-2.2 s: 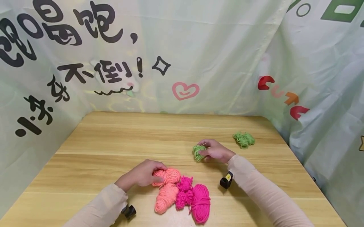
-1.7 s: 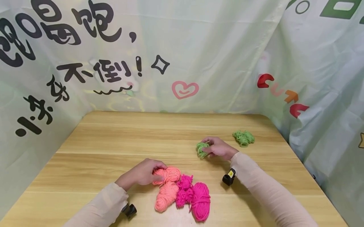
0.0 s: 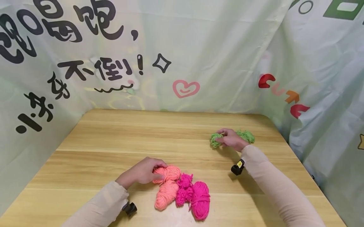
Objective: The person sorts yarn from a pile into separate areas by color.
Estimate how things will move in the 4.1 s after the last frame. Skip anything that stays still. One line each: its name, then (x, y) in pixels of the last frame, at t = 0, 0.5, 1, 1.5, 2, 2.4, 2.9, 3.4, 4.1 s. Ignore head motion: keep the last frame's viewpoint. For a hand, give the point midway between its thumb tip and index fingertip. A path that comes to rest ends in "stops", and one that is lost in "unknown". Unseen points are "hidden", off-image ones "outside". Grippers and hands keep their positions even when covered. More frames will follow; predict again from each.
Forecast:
small green yarn bundle: (216, 141) (220, 139) (224, 137) (226, 134) (229, 130) (231, 133) (231, 137) stops
right hand: (218, 137) (223, 135) (227, 133) (230, 131) (233, 126) (234, 130) (234, 134) stops

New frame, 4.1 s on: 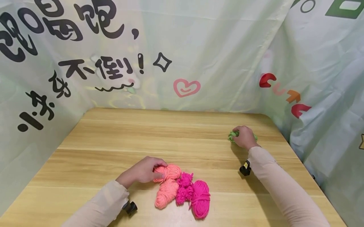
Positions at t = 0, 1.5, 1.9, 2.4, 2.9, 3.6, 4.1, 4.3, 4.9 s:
left hand: (168, 173) (169, 174) (170, 173) (172, 171) (174, 166) (185, 157) (193, 166) (194, 171) (193, 178)
right hand: (236, 135) (236, 134) (236, 132) (233, 130) (228, 137) (221, 150) (214, 162) (211, 167) (203, 178)

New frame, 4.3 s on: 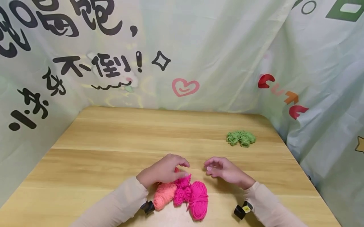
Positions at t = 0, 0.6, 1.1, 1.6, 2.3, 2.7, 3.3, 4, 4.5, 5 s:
coral yarn skein: (176, 170) (176, 170) (176, 170) (176, 170) (176, 170) (176, 170) (176, 170) (176, 170) (176, 170) (168, 171)
left hand: (192, 172) (192, 179) (191, 184) (190, 183) (190, 183) (188, 177) (176, 172) (170, 182) (172, 195) (170, 196)
right hand: (209, 168) (202, 179) (200, 185) (199, 188) (199, 189) (199, 188) (195, 177) (181, 167) (174, 168) (172, 171)

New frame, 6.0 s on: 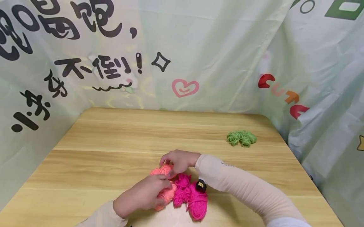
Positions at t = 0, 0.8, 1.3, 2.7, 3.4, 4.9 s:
coral yarn skein: (163, 172) (164, 172) (164, 167) (170, 156) (176, 155) (186, 145)
coral yarn skein: (166, 195) (167, 196) (166, 195) (160, 188) (159, 185) (158, 184)
left hand: (169, 199) (168, 200) (168, 200) (163, 188) (161, 184) (162, 184)
right hand: (166, 174) (168, 172) (169, 168) (171, 153) (179, 153) (187, 143)

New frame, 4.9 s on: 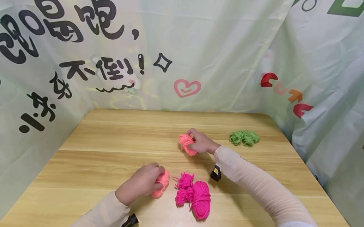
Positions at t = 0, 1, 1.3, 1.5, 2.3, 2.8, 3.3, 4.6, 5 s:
coral yarn skein: (188, 144) (193, 143) (194, 142) (195, 142) (198, 140) stops
coral yarn skein: (161, 183) (160, 182) (160, 182) (160, 182) (161, 182) (161, 182) (161, 182) (163, 180) (164, 176)
left hand: (164, 183) (163, 182) (164, 183) (164, 183) (166, 183) (167, 180) (169, 181) (169, 180) (171, 177)
right hand: (190, 143) (195, 140) (196, 139) (198, 138) (200, 136) stops

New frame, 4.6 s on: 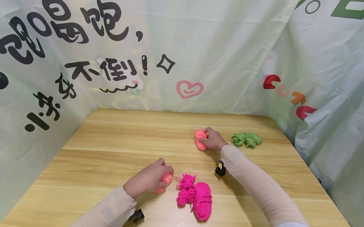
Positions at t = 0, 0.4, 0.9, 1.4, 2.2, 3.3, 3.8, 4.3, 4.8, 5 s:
coral yarn skein: (165, 180) (166, 176) (168, 174) (170, 170) (171, 165) (172, 155) (173, 151) (174, 146) (177, 143) (178, 142)
left hand: (171, 181) (172, 178) (175, 175) (176, 170) (177, 164) (180, 154) (179, 148) (179, 143) (183, 138) (184, 137)

